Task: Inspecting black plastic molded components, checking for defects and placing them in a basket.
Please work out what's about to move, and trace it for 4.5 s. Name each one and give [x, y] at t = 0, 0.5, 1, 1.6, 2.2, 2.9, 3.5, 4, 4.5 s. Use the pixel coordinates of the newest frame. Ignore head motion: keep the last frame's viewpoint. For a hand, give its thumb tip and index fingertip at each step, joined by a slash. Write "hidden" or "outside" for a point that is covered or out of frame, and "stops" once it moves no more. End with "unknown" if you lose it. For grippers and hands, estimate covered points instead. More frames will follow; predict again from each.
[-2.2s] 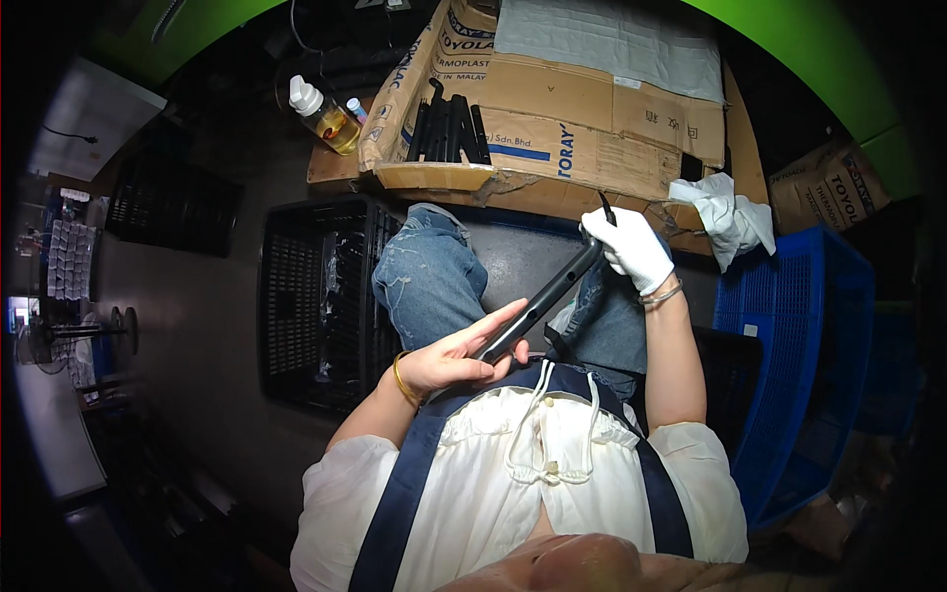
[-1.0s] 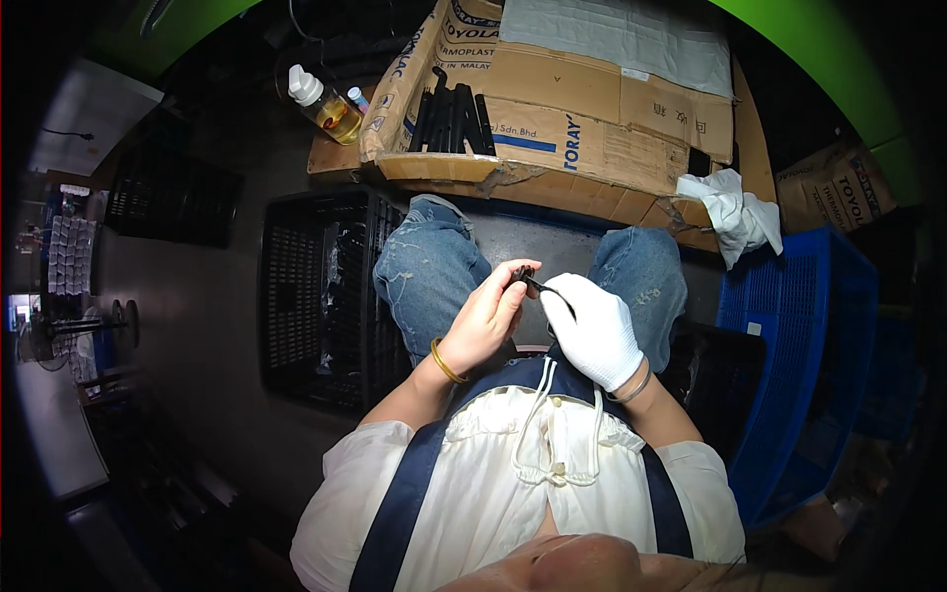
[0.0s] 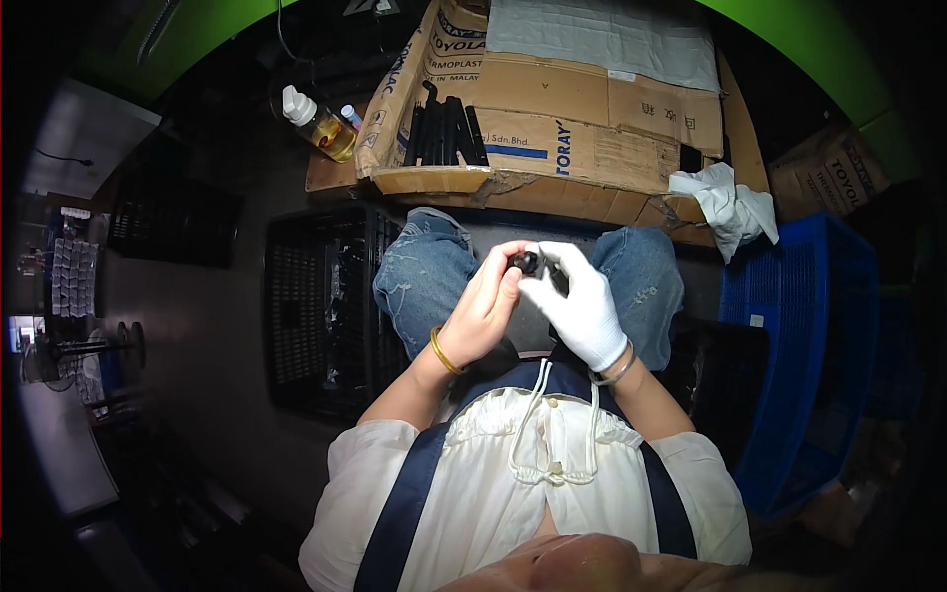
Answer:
black bent plastic handle: [524, 265] [516, 275] [511, 268] [507, 264] [487, 268] [491, 313] [350, 259] hidden hidden
slim black trimming knife: [556, 275] [557, 275] [522, 294] [546, 263] hidden hidden hidden hidden hidden
left hand: [519, 272]/[528, 251] [508, 272]/[526, 267] [506, 293]/[509, 282] [485, 295]/[499, 284] [444, 263]/[471, 261] [423, 222]/[456, 243] [337, 249]/[351, 241] [381, 291]/[367, 294] [499, 151]/[503, 144]
right hand: [529, 280]/[540, 250] [537, 284]/[535, 265] [522, 307]/[523, 298] [546, 280]/[539, 284] [535, 280]/[534, 275] [523, 366]/[533, 350] [560, 302]/[552, 308] [563, 295]/[564, 302] [647, 259]/[638, 272]

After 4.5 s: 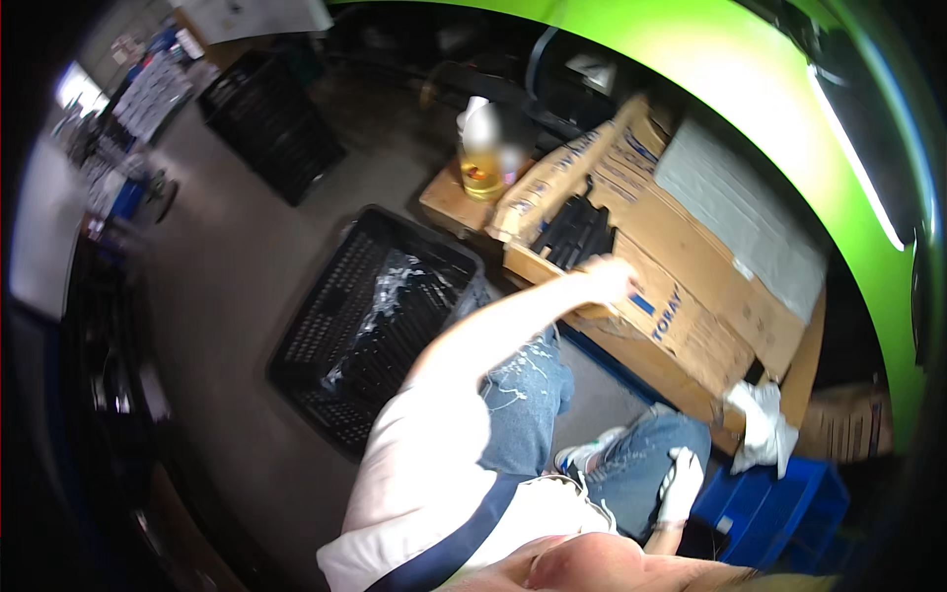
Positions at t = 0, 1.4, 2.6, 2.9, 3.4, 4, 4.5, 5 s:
black bent plastic handle: hidden [689, 331] [677, 423] [677, 430] [672, 434] [678, 431] [657, 452] [664, 434]
slim black trimming knife: hidden hidden [614, 463] [610, 461] [607, 461] [609, 462] [744, 444] [722, 412]
left hand: [623, 290]/[628, 283] [648, 374]/[655, 355] [617, 432]/[637, 423] [617, 434]/[635, 427] [617, 437]/[632, 432] [616, 431]/[636, 433] [599, 456]/[624, 463] [622, 471]/[632, 457]
right hand: [686, 450]/[672, 457] [670, 415]/[669, 404] [621, 477]/[621, 472] [619, 472]/[617, 474] [616, 473]/[617, 473] [610, 480]/[616, 471] [734, 434]/[740, 421] [712, 405]/[701, 414]

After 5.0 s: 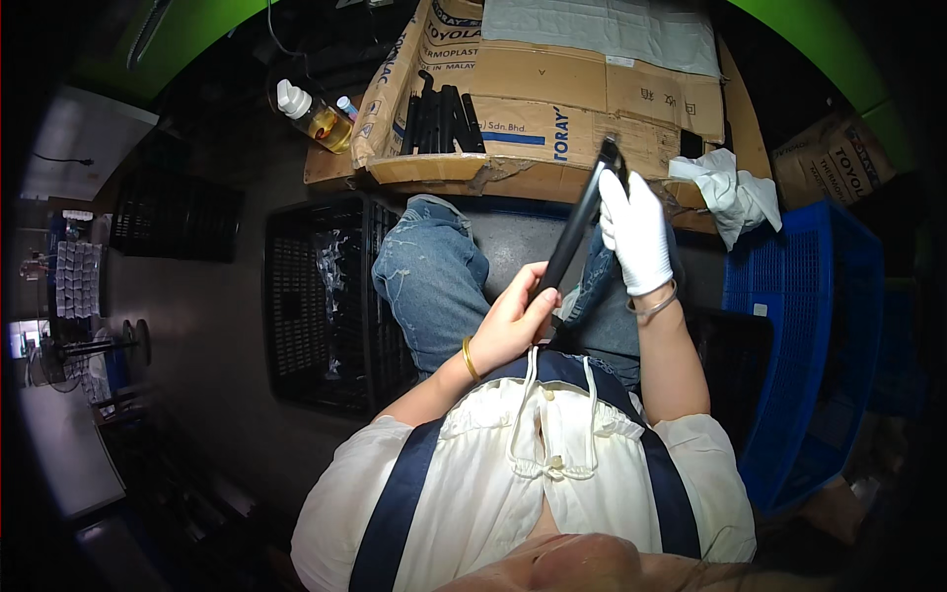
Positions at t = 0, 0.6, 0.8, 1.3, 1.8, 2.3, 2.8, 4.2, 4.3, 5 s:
black bent plastic handle: [574, 231] [532, 201] [533, 203] [545, 204] [539, 208] [541, 207] [560, 269] [527, 276] [528, 284] [522, 276]
slim black trimming knife: [623, 178] [551, 283] [550, 282] [547, 283] [546, 285] [546, 282] [625, 213] [544, 283] [545, 281] [552, 268]
left hand: [552, 288]/[564, 272] [521, 266]/[536, 244] [529, 273]/[537, 243] [535, 280]/[533, 249] [532, 278]/[533, 248] [533, 278]/[534, 247] [533, 310]/[534, 291] [531, 284]/[530, 272] [528, 291]/[528, 282] [513, 285]/[536, 279]
right hand: [604, 175]/[601, 191] [550, 288]/[552, 291] [545, 290]/[550, 290] [548, 295]/[548, 294] [543, 294]/[549, 297] [543, 293]/[551, 295] [592, 213]/[595, 212] [551, 289]/[549, 293] [563, 270]/[561, 270] [541, 282]/[536, 268]

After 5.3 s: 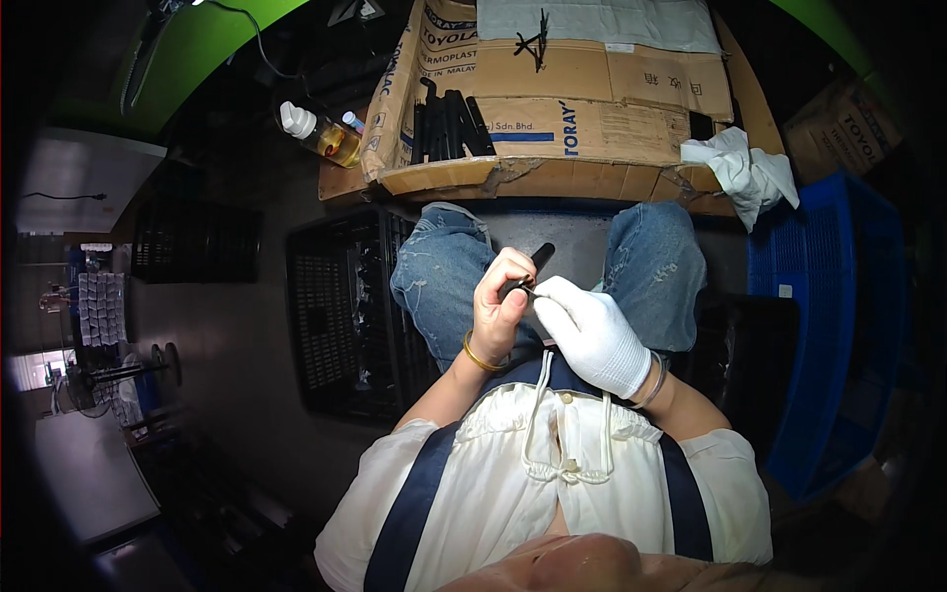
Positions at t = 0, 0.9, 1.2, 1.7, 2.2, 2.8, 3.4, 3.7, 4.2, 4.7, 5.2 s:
black bent plastic handle: [531, 266] [522, 295] [534, 307] [501, 287] [762, 238] hidden hidden hidden hidden hidden hidden
black bent plastic handle: hidden hidden hidden hidden hidden hidden hidden hidden [452, 131] [562, 198] [557, 189]
slim black trimming knife: [537, 295] [549, 270] [558, 251] hidden hidden hidden [729, 331] [701, 302] [679, 240] [585, 170] [552, 265]
left hand: [525, 297]/[526, 290] [475, 265]/[518, 277] [483, 257]/[526, 279] [423, 218]/[456, 237] [490, 251]/[484, 237] [426, 217]/[425, 217] [473, 147]/[458, 149] [479, 160]/[470, 163] [447, 129]/[463, 138] [554, 274]/[558, 225] [500, 233]/[541, 216]
right hand: [543, 308]/[539, 302] [526, 279]/[517, 269] [520, 273]/[526, 278] [538, 343]/[554, 327] [750, 246]/[737, 254] [673, 342]/[665, 355] [727, 322]/[721, 315] [695, 303]/[697, 291] [679, 249]/[674, 230] [549, 173]/[556, 183] [566, 280]/[561, 280]

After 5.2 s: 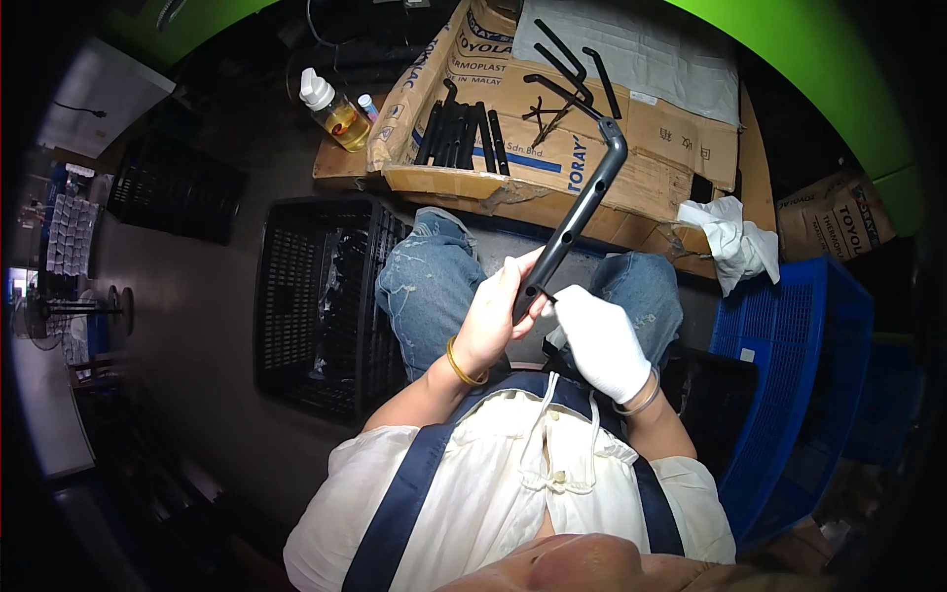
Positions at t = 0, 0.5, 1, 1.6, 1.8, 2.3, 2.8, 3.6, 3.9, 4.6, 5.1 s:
black bent plastic handle: [571, 226] [584, 245] [587, 244] [594, 257] [591, 253] [591, 250] [548, 227] [551, 229] [555, 230] [550, 226] [572, 241]
slim black trimming knife: [550, 297] [559, 310] [555, 310] [546, 316] [549, 309] [549, 307] [554, 315] [547, 317] [545, 317] [544, 308] [585, 258]
left hand: [509, 257]/[548, 248] [519, 258]/[565, 264] [526, 264]/[562, 266] [528, 265]/[567, 278] [521, 265]/[568, 276] [522, 261]/[568, 273] [510, 268]/[541, 249] [513, 272]/[543, 254] [514, 273]/[543, 254] [512, 274]/[539, 252] [555, 312]/[546, 280]
right hand: [562, 315]/[556, 313] [557, 313]/[559, 308] [556, 314]/[559, 311] [558, 324]/[561, 318] [556, 317]/[558, 314] [555, 315]/[559, 309] [551, 316]/[552, 315] [537, 322]/[544, 311] [537, 323]/[538, 306] [541, 314]/[545, 310] [567, 260]/[556, 255]

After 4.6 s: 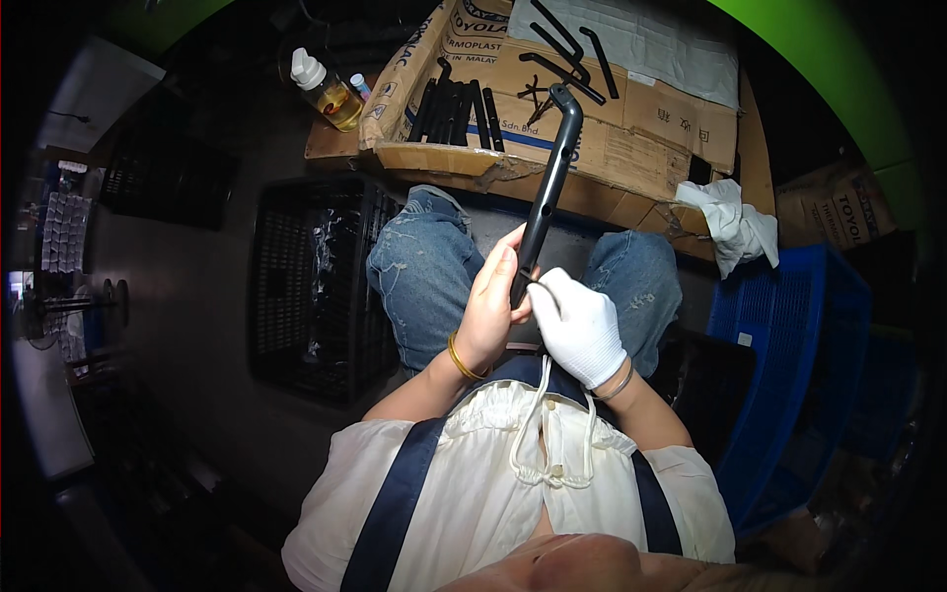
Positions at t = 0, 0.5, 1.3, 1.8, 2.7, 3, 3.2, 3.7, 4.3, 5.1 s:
black bent plastic handle: [546, 200] [569, 215] [539, 211] [536, 212] [535, 210] [534, 210] [529, 210] [569, 275] [521, 263] [532, 276]
slim black trimming knife: [540, 284] [582, 234] [541, 287] [540, 289] [540, 290] [538, 293] [536, 290] [659, 218] [568, 251] [547, 285]
left hand: [507, 249]/[535, 227] [551, 289]/[541, 256] [521, 272]/[530, 230] [523, 277]/[530, 237] unknown
right hand: [537, 290]/[541, 286] [564, 235]/[552, 231] [548, 294]/[547, 301] [543, 298]/[544, 304] [544, 303]/[542, 308] [544, 304]/[544, 310] [540, 301]/[544, 309] [632, 214]/[633, 201] [566, 272]/[557, 269] [555, 297]/[556, 293]

